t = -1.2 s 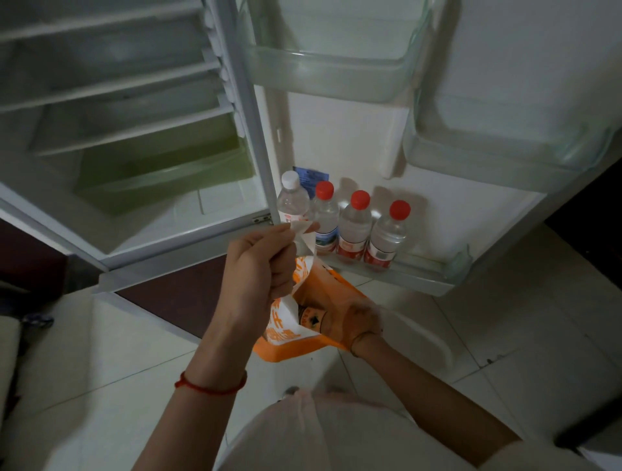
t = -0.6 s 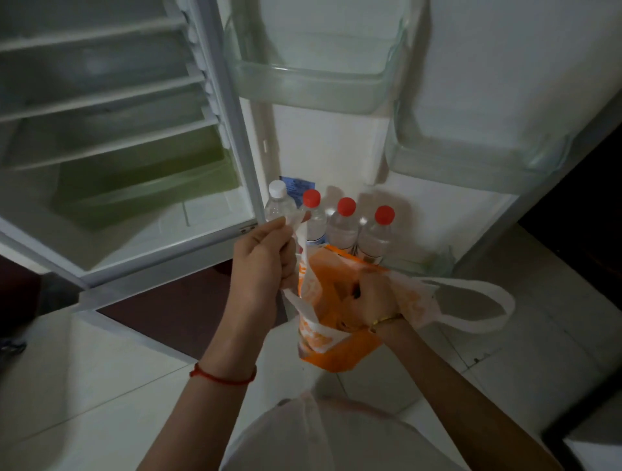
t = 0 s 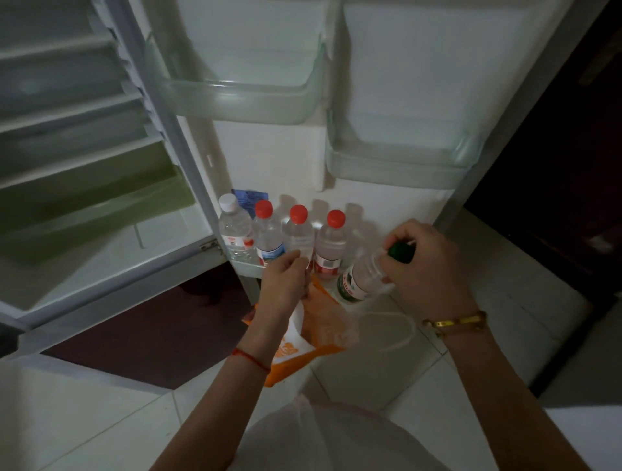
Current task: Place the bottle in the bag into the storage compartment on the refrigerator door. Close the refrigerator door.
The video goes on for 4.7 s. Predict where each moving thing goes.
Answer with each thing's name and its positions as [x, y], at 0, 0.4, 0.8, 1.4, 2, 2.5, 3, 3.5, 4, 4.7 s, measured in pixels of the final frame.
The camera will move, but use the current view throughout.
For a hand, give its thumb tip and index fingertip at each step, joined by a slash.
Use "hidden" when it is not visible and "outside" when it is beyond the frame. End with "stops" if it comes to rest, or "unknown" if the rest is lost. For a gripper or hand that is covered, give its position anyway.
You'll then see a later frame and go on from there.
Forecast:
green-capped water bottle: [370, 272] [373, 249] [362, 249] [352, 262] [363, 250] stops
orange and white tote bag: [306, 330] [313, 333] [318, 336] [282, 329] [193, 379] [75, 458] [170, 396] stops
left hand: [301, 262]/[301, 272] [302, 265]/[306, 273] [278, 277]/[289, 287] [251, 287]/[262, 286] [126, 343]/[139, 346] [37, 408]/[41, 420] outside [47, 246]/[49, 215] [154, 201]/[153, 171] [375, 177]/[373, 146]
right hand: [380, 255]/[388, 248] [393, 230]/[392, 223] [375, 227]/[371, 222] [345, 246]/[348, 224] [205, 311]/[203, 296] [99, 344]/[105, 329] [72, 312]/[88, 295] [119, 243]/[141, 221] [246, 208]/[256, 182] [447, 169]/[455, 140]

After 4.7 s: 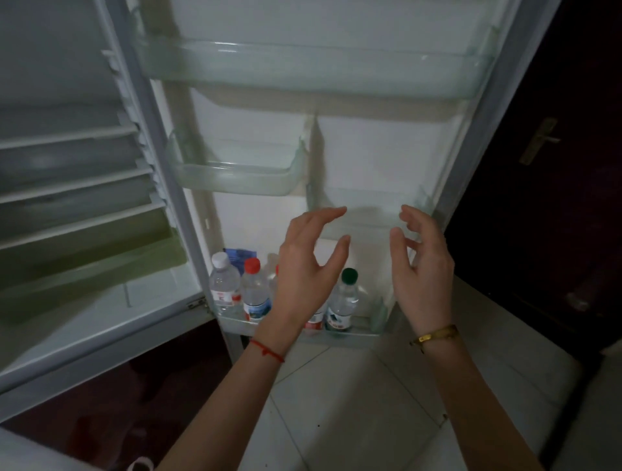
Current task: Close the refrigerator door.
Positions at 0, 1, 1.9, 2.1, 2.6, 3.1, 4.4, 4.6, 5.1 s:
upper refrigerator door: [316, 160] [308, 164] [301, 201] [295, 224] [268, 268] [200, 293] outside outside outside
left hand: [344, 236]/[341, 212] [377, 255]/[375, 229] [361, 361]/[358, 320] [358, 419]/[357, 369] outside outside outside outside outside
right hand: [399, 229]/[403, 208] [451, 220]/[456, 206] [450, 333]/[478, 295] [444, 401]/[467, 342] outside/[495, 449] outside outside outside outside

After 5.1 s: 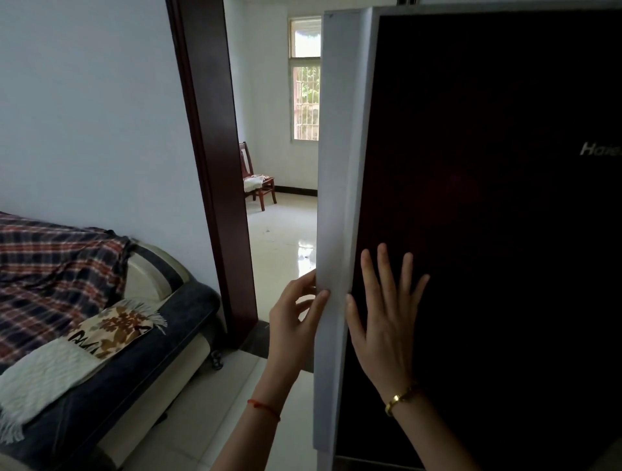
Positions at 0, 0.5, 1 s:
upper refrigerator door: [476, 243] [466, 227] [468, 221]
left hand: [326, 294]/[322, 272] [329, 269]/[321, 244] [333, 266]/[319, 235]
right hand: [350, 292]/[370, 252] [350, 269]/[365, 233] [354, 264]/[368, 230]

